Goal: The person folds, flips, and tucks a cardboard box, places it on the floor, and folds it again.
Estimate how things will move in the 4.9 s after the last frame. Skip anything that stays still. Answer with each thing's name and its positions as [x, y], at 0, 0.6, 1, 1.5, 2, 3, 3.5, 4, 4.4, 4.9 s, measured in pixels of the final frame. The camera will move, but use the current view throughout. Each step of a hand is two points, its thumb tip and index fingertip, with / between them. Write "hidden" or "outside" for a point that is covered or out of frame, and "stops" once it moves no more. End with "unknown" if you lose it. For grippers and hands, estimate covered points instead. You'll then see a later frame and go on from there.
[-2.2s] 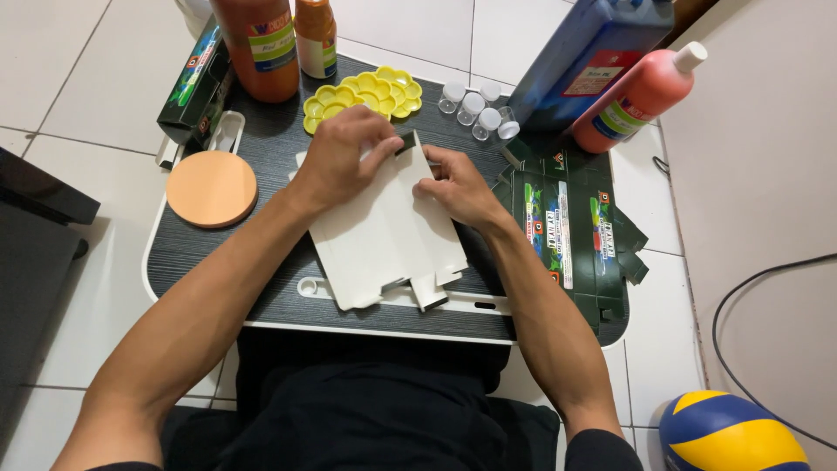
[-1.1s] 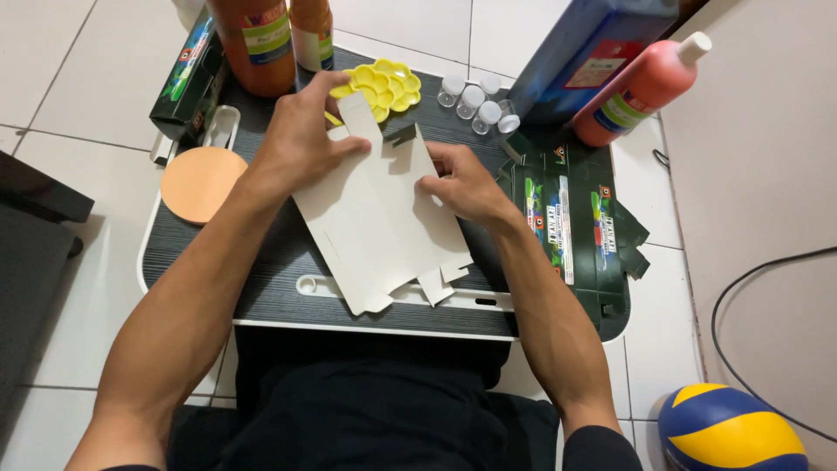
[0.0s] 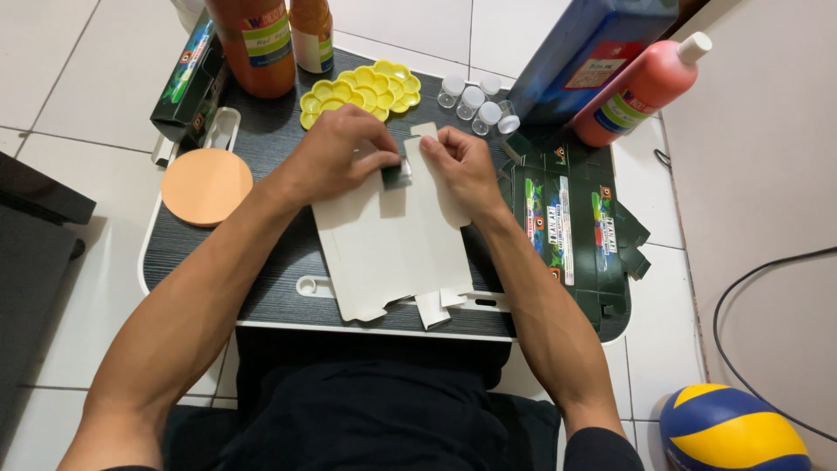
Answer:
green and white cardboard box: [392, 233] [390, 239] [390, 240] [394, 236] [375, 245] [376, 246] [379, 246] [384, 240] [391, 237] [391, 230]
left hand: [401, 160]/[396, 153] [396, 159]/[394, 164] [388, 163]/[379, 167] [411, 219]/[401, 149] [396, 140]/[398, 131] [396, 147]/[397, 132] [408, 163]/[400, 133] [392, 145]/[381, 117] [377, 172]/[387, 145] [383, 168]/[380, 148]
right hand: [426, 139]/[428, 153] [420, 141]/[424, 155] [419, 143]/[424, 156] [426, 140]/[428, 150] [400, 169]/[399, 153] [397, 163]/[405, 155] [394, 159]/[409, 138] [406, 156]/[415, 154] [405, 155]/[423, 139] [400, 167]/[415, 129]

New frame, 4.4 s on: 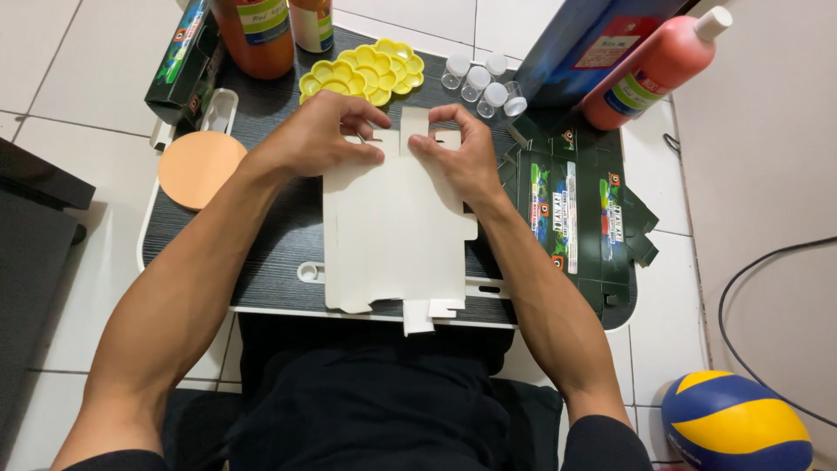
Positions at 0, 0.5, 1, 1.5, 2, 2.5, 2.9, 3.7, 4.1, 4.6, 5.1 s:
left hand: [381, 158]/[390, 130] [387, 154]/[384, 133] [395, 147]/[388, 146] [393, 157]/[387, 162] [395, 150]/[385, 154] [396, 153]/[381, 159] [401, 152]/[393, 122] [382, 133]/[387, 126] [384, 132]/[391, 128] [382, 143]/[377, 140] [389, 141]/[382, 140]
right hand: [409, 140]/[427, 124] [404, 152]/[420, 113] [410, 151]/[425, 116] [406, 151]/[419, 114] [404, 152]/[416, 119] [400, 155]/[413, 121] [408, 149]/[422, 118] [420, 135]/[425, 136] [425, 133]/[452, 102] [424, 136]/[447, 104] [426, 134]/[448, 111]

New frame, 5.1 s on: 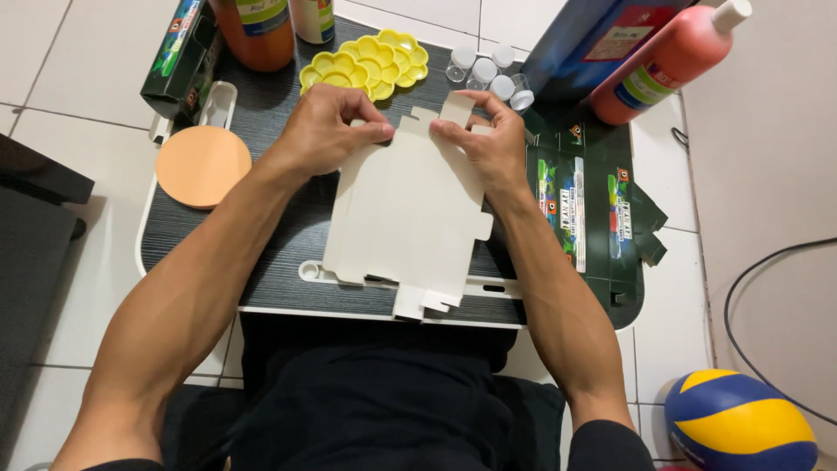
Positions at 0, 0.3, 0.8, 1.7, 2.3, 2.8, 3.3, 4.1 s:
green and white cardboard box: [407, 209] [407, 200] [405, 185] [414, 151] [418, 136] [434, 130] [439, 125] [453, 125]
left hand: [394, 132]/[387, 131] [400, 126]/[390, 102] [392, 151]/[386, 130] [394, 100]/[393, 90] [372, 101]/[356, 28] [419, 116]/[378, 58] [440, 151]/[385, 54] [445, 144]/[418, 97]
right hand: [432, 125]/[454, 101] [442, 116]/[465, 97] [450, 112]/[471, 94] [445, 105]/[445, 104] [478, 98]/[466, 88] [499, 76]/[486, 74] [475, 103]/[473, 93] [470, 97]/[469, 94]

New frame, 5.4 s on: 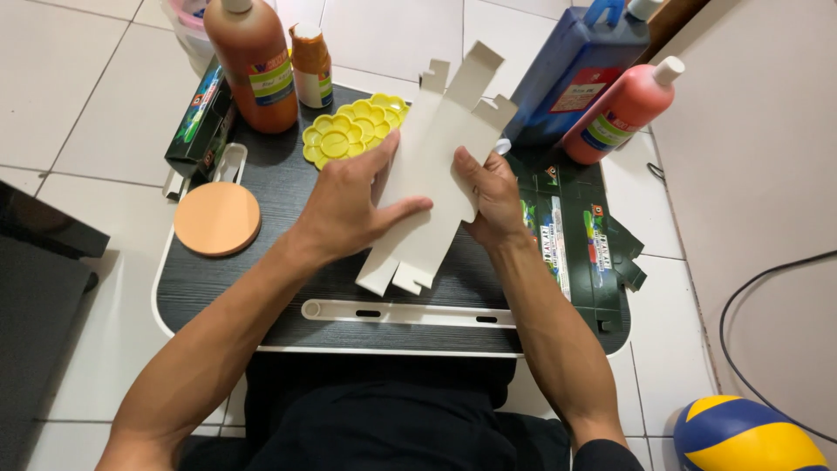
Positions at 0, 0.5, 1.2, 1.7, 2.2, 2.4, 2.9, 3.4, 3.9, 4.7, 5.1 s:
green and white cardboard box: [437, 170] [421, 164] [421, 181] [430, 164] [406, 173] [406, 166] [406, 169] [392, 176] [408, 165] [435, 165] [379, 141]
left hand: [429, 204]/[395, 132] [413, 171]/[411, 194] [402, 187]/[387, 204] [418, 189]/[406, 163] [376, 166]/[380, 163] [370, 160]/[367, 152] [369, 145]/[348, 160] [362, 137]/[338, 126] [379, 177]/[365, 147] [389, 203]/[398, 146] [338, 132]/[336, 120]
right hand: [456, 142]/[446, 148] [435, 149]/[443, 161] [442, 146]/[443, 152] [471, 136]/[471, 146] [436, 167]/[437, 125] [438, 163]/[444, 120] [451, 165]/[452, 157] [416, 199]/[409, 169] [436, 176]/[446, 164] [421, 170]/[437, 161] [424, 161]/[490, 102]

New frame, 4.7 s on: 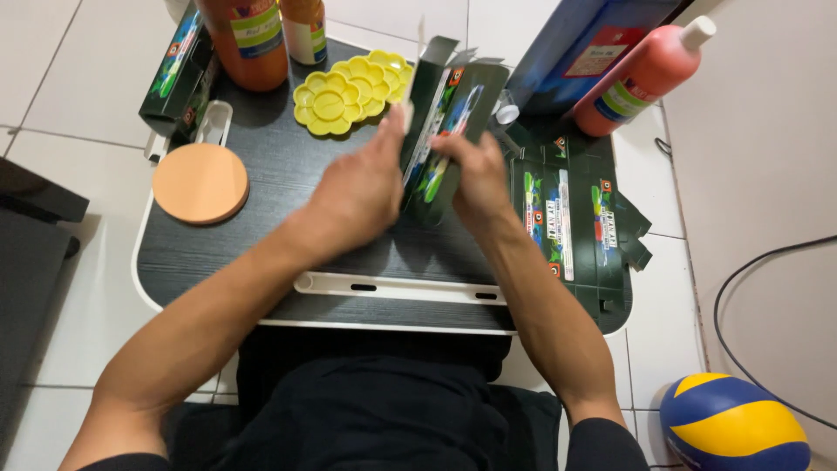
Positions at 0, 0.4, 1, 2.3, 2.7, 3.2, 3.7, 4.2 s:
green and white cardboard box: [438, 133] [377, 105] [428, 62] [423, 126] [397, 217] [389, 203] [384, 214] [388, 213]
left hand: [387, 175]/[398, 111] [333, 94]/[330, 80] [349, 116]/[367, 61] [349, 95]/[352, 89] [375, 155]/[378, 134] [371, 130]/[362, 108] [391, 137]/[366, 130] [396, 137]/[379, 133]
right hand: [423, 138]/[440, 130] [426, 129]/[499, 64] [462, 114]/[456, 93] [623, 68]/[513, 54] [429, 156]/[435, 97] [429, 135]/[440, 118] [411, 135]/[439, 130] [415, 131]/[434, 143]

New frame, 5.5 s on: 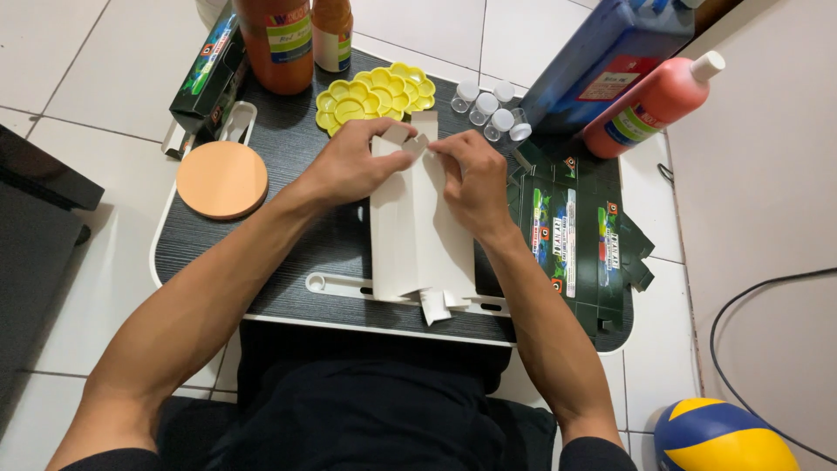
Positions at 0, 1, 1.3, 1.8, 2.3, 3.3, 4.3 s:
green and white cardboard box: [421, 222] [434, 225] [439, 221] [442, 222] [449, 223] [452, 221] [459, 218]
left hand: [411, 154]/[416, 128] [421, 139]/[435, 141] [430, 147]/[433, 136] [433, 150]/[433, 140] [435, 151]/[435, 137] [431, 152]/[426, 140] [434, 149]/[431, 127]
right hand: [445, 152]/[429, 147] [450, 139]/[443, 133] [446, 141]/[439, 132] [439, 142]/[439, 133] [440, 142]/[439, 131] [435, 160]/[431, 157] [447, 142]/[446, 129]

